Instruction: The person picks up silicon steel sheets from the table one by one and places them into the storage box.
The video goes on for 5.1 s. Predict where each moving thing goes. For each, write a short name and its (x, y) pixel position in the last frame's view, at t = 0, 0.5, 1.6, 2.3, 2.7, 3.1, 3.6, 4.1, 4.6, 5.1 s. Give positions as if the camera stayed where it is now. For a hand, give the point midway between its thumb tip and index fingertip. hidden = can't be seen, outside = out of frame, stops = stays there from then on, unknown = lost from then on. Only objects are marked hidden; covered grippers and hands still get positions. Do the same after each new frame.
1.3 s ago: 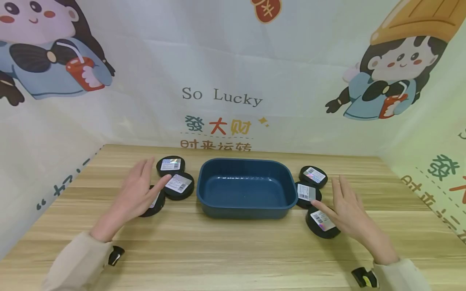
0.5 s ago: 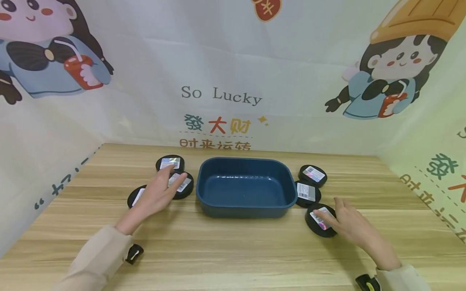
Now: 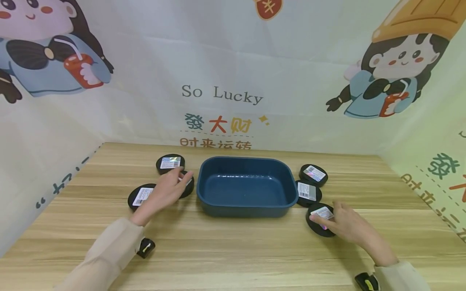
black round disc with white label: (322, 220) (322, 219) (322, 219) (320, 211) (317, 204) (315, 199) (307, 195) (296, 190) (287, 184) (277, 181)
left hand: (186, 167) (196, 169) (200, 178) stops
right hand: (311, 206) (312, 213) (313, 218) (310, 210) (307, 201) (303, 196) (297, 191) (288, 185) (278, 181) (270, 178)

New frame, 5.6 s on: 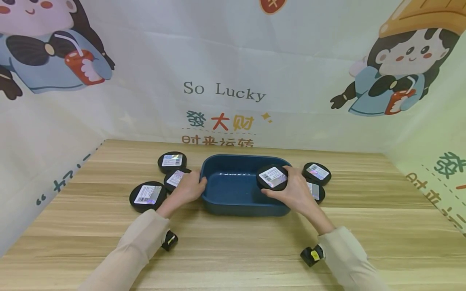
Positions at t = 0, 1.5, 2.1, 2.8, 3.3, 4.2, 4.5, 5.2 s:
black round disc with white label: (273, 179) (265, 187) stops
right hand: (266, 176) (258, 187) (258, 189) (258, 190) (258, 190) (266, 173) (271, 169) (291, 169)

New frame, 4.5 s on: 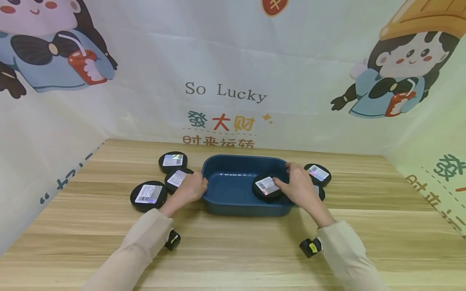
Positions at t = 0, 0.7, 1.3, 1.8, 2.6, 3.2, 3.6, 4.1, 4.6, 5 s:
right hand: (272, 170) (291, 170) (303, 178) (302, 187) (299, 196) (299, 198) (299, 195) (299, 194) (298, 197) (302, 194)

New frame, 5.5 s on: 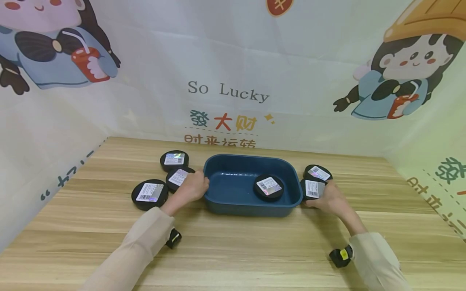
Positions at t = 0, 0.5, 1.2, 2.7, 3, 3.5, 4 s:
black round disc with white label: (315, 190) (317, 185) (318, 177) (290, 172) (283, 173) (276, 178) (273, 181)
right hand: (305, 191) (308, 187) (308, 178) (282, 172) (276, 173) (269, 177) (266, 181)

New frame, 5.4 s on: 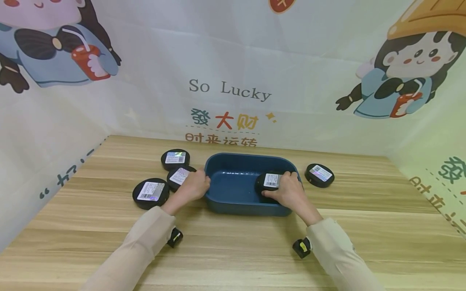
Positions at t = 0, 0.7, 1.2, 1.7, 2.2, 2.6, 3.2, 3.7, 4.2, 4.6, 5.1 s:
right hand: (266, 183) (264, 183) (264, 183) (264, 182) (264, 180) (272, 172) (295, 167) (306, 165) (310, 168) (311, 171) (308, 174)

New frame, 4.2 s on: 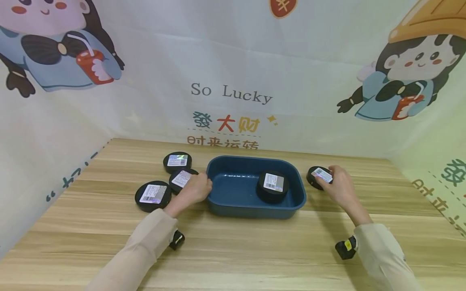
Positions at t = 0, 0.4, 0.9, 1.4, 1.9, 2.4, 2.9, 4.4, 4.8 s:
black round disc with white label: (321, 178) (321, 178) (320, 178) (320, 178) (320, 177) (319, 176) (319, 177) (318, 173) (317, 167)
right hand: (312, 170) (313, 173) (310, 176) (309, 178) (310, 177) (309, 177) (308, 179) (307, 175) (307, 166)

